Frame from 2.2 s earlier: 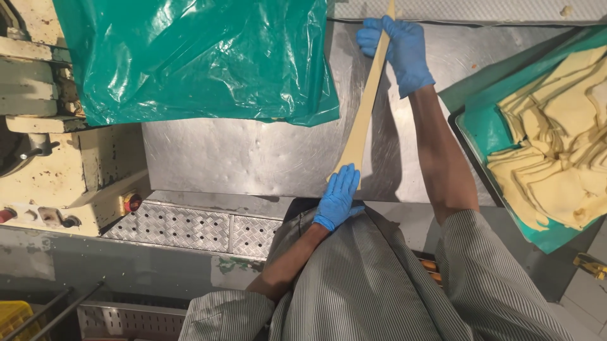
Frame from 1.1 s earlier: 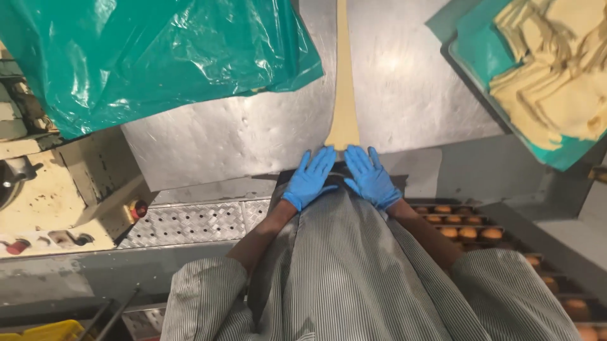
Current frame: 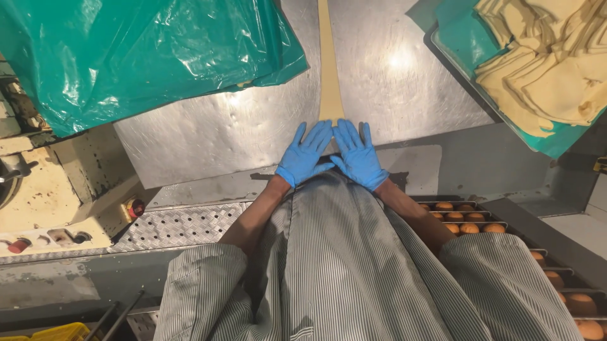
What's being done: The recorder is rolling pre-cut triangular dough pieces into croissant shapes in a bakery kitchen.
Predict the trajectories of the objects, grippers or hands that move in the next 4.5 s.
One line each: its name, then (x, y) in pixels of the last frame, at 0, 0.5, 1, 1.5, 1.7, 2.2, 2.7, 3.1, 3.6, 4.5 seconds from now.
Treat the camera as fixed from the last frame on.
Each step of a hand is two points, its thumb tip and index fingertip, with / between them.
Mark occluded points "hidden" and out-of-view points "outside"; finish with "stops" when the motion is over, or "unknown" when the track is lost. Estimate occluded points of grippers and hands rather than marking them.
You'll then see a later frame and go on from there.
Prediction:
triangular croissant dough piece: (330, 90) (329, 87) (325, 86) (328, 93) (329, 94) (328, 94) (328, 92) (326, 94) (327, 81) (342, 130)
left hand: (334, 167)/(330, 128) (331, 164)/(328, 124) (333, 151)/(326, 111) (318, 123)/(326, 111) (322, 123)/(327, 108) (323, 114)/(325, 105) (324, 116)/(326, 98) (326, 114)/(327, 89) (324, 90)/(320, 71) (338, 140)/(340, 116)
right hand: (332, 159)/(336, 128) (331, 155)/(333, 125) (329, 141)/(330, 114) (332, 124)/(331, 108) (334, 123)/(333, 110) (332, 120)/(330, 105) (331, 117)/(327, 98) (330, 116)/(329, 96) (324, 103)/(324, 63) (355, 136)/(365, 126)

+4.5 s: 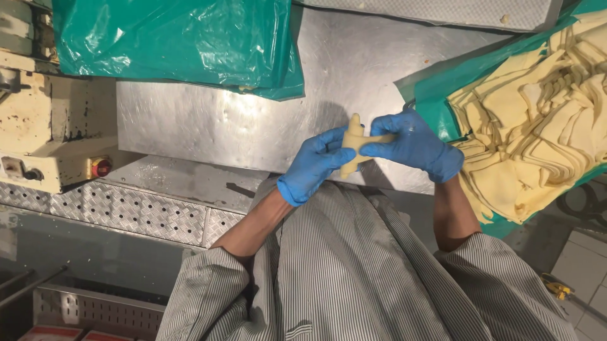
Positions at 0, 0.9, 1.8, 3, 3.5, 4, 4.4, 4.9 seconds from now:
triangular croissant dough piece: (354, 144) (363, 150) (360, 148) (355, 136) (353, 130) (361, 109) (362, 85) outside
left hand: (349, 152)/(353, 131) (360, 158)/(370, 136) (351, 155)/(361, 134) (346, 147)/(357, 124) (347, 139)/(358, 117) (356, 121)/(361, 100) (359, 97)/(363, 74) outside
right hand: (366, 152)/(375, 145) (380, 154)/(392, 149) (374, 155)/(386, 150) (371, 135)/(384, 134) (370, 126)/(377, 126) (376, 90)/(393, 68) (378, 65)/(415, 32) (451, 105)/(468, 96)

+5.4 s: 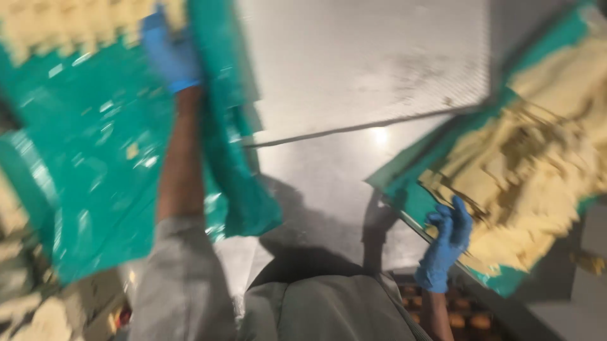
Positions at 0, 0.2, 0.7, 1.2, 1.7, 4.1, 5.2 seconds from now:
triangular croissant dough piece: (174, 13) (162, 36) (208, 61) hidden hidden hidden hidden
left hand: (180, 27)/(158, 9) (154, 40)/(148, 35) (211, 97)/(197, 91) (375, 211)/(368, 196) (394, 216)/(393, 207) (455, 270)/(434, 236) (397, 286)/(410, 276)
right hand: (446, 216)/(458, 200) (469, 221)/(485, 207) outside outside outside unknown

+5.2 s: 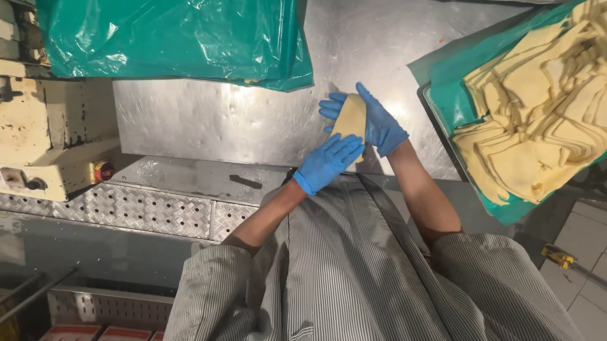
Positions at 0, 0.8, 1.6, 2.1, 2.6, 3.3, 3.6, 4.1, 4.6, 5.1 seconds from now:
triangular croissant dough piece: (351, 121) (357, 124) (360, 100) (364, 90) (363, 86) (365, 99) (361, 101) (357, 100) (355, 98) (354, 94)
left hand: (343, 161)/(363, 145) (350, 152)/(354, 145) (365, 169)/(361, 129) (364, 172)/(363, 132) (367, 171)/(365, 133) (348, 181)/(349, 149) (347, 178)/(349, 145) (350, 176)/(351, 139) (349, 171)/(350, 133) (352, 165)/(350, 125)
right hand: (357, 84)/(328, 96) (365, 80)/(352, 77) (371, 43)/(359, 42) outside outside (364, 172)/(372, 142) (353, 173)/(359, 144) (352, 167)/(356, 139) (350, 160)/(355, 132) (350, 155)/(355, 126)

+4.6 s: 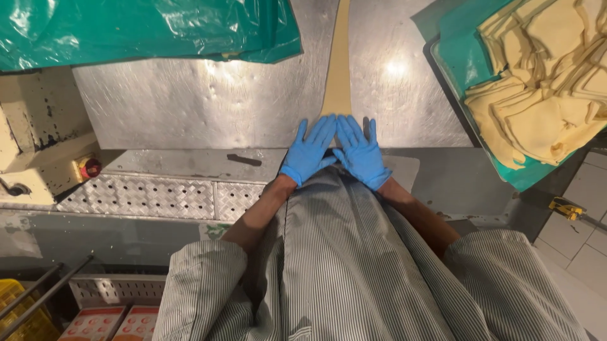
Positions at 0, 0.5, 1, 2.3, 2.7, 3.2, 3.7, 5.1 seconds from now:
triangular croissant dough piece: (338, 85) (336, 82) (334, 79) (339, 83) (338, 83) (329, 82) (325, 105) (299, 143)
left hand: (334, 162)/(333, 123) (337, 156)/(333, 115) (334, 148)/(333, 108) (333, 109)/(335, 92) (333, 107)/(336, 90) (330, 95)/(332, 74) (308, 106)/(315, 93) (291, 157)/(309, 126)
right hand: (335, 150)/(339, 122) (334, 146)/(338, 116) (337, 135)/(337, 109) (341, 109)/(343, 95) (340, 107)/(340, 90) (330, 106)/(340, 63) (329, 113)/(322, 96) (318, 151)/(336, 142)

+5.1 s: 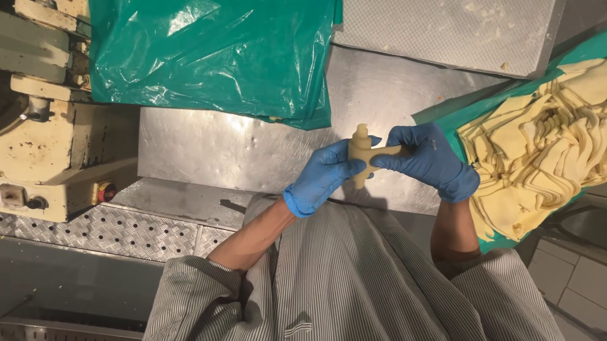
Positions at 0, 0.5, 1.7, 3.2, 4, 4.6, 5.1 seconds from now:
triangular croissant dough piece: (361, 154) (367, 154) (375, 151) (378, 129) outside outside outside
left hand: (359, 163)/(370, 142) (357, 166)/(366, 140) (360, 157)/(375, 137) (362, 137)/(375, 118) outside outside outside
right hand: (378, 162)/(391, 158) (379, 162)/(392, 156) (389, 154)/(402, 150) (399, 108)/(398, 109) (466, 24)/(523, 15) (493, 33)/(544, 31) outside

